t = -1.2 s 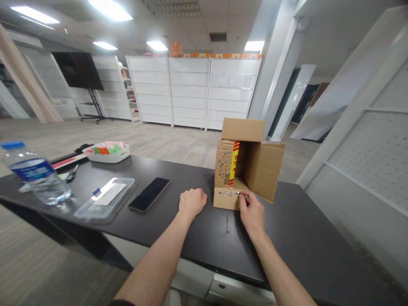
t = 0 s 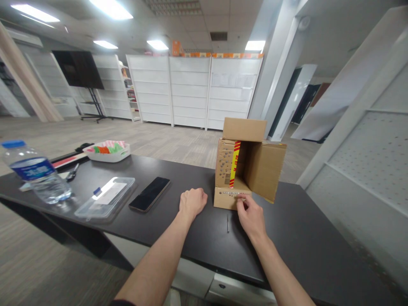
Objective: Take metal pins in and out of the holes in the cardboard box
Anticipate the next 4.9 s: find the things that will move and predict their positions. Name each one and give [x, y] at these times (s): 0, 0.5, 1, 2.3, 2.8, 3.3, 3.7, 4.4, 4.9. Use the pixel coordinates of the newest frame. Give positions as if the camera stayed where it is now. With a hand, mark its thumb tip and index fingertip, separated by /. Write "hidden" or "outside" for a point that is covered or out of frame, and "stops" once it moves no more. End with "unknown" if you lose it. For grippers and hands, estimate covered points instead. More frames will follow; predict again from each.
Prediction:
thin metal pin: [228, 224] [225, 219] [221, 224] [241, 200] [241, 197] [243, 196] stops
right hand: [240, 201]/[236, 199] [230, 219]/[224, 218] [229, 224]/[222, 222] [237, 201]/[239, 203] [243, 198]/[246, 199] [245, 196]/[244, 195] [244, 196]/[242, 195] stops

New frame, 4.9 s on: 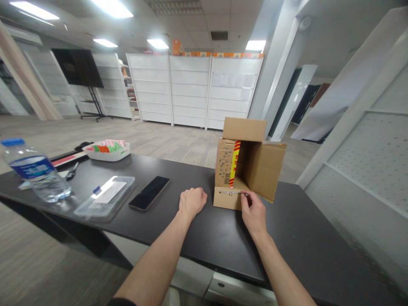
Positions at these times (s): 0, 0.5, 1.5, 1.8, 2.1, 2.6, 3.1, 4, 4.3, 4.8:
thin metal pin: [241, 193] [241, 192] [242, 192] [243, 193] [241, 193] [240, 195] [237, 196] [232, 197] [231, 197] hidden
right hand: [243, 195]/[240, 193] [246, 194]/[241, 192] [245, 195]/[242, 190] [245, 196]/[243, 190] [244, 197]/[240, 194] [244, 198]/[240, 194] [242, 199]/[237, 197] [235, 201]/[230, 199] [235, 202]/[230, 199] [228, 201]/[224, 197]

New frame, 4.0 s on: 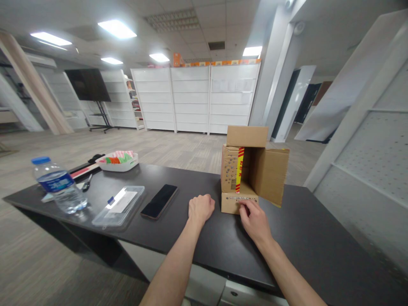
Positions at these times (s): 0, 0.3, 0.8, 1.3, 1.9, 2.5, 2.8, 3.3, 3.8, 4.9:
right hand: [243, 207]/[237, 205] [243, 207]/[237, 205] [236, 207]/[231, 203] [232, 205]/[227, 197] [231, 203]/[226, 198] [229, 205]/[223, 199] [229, 205]/[224, 199] [230, 205]/[226, 199] [231, 204]/[227, 201] [232, 203]/[230, 199]

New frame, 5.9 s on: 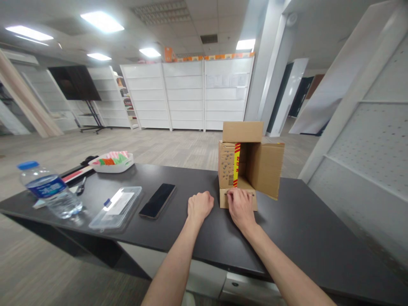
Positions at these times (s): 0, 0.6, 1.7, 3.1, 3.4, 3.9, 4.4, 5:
thin metal pin: [227, 195] [226, 194] [220, 208] [222, 208] [223, 212] [224, 218] stops
right hand: [230, 195]/[228, 196] [230, 197]/[225, 194] [221, 210]/[220, 211] [225, 206]/[224, 210] [226, 201]/[224, 189] [226, 201]/[224, 192] [228, 201]/[225, 195] [231, 199]/[230, 195]

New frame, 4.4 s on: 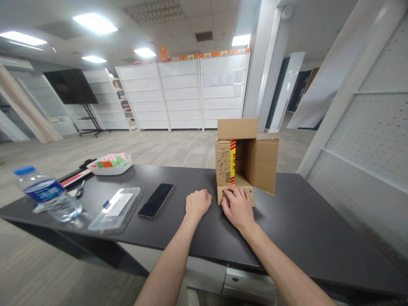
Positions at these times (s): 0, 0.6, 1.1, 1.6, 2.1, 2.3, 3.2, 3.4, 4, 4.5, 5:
thin metal pin: hidden hidden hidden [228, 192] [228, 193] [227, 193] [225, 193] [224, 192] [223, 195] [223, 203] [221, 210]
right hand: [226, 198]/[223, 192] [229, 196]/[228, 192] [230, 196]/[228, 192] [231, 195]/[229, 193] [230, 194]/[229, 195] [230, 194]/[228, 195] [229, 195]/[224, 194] [228, 195]/[224, 194] [226, 198]/[221, 196] [226, 203]/[223, 205] [224, 211]/[221, 214]

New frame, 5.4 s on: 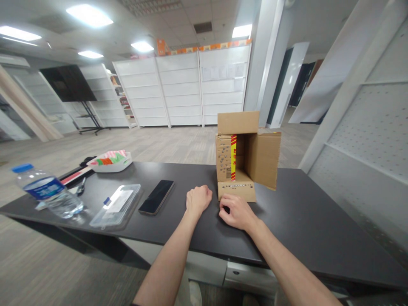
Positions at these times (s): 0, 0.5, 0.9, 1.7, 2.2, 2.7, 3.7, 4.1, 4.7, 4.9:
right hand: [224, 210]/[223, 213] [225, 211]/[224, 214] [227, 214]/[223, 213] [222, 214]/[223, 212] [224, 212]/[222, 212] [224, 195]/[221, 190] [227, 193]/[225, 188] [230, 193]/[229, 188] [231, 191]/[231, 188] [232, 190]/[231, 188]

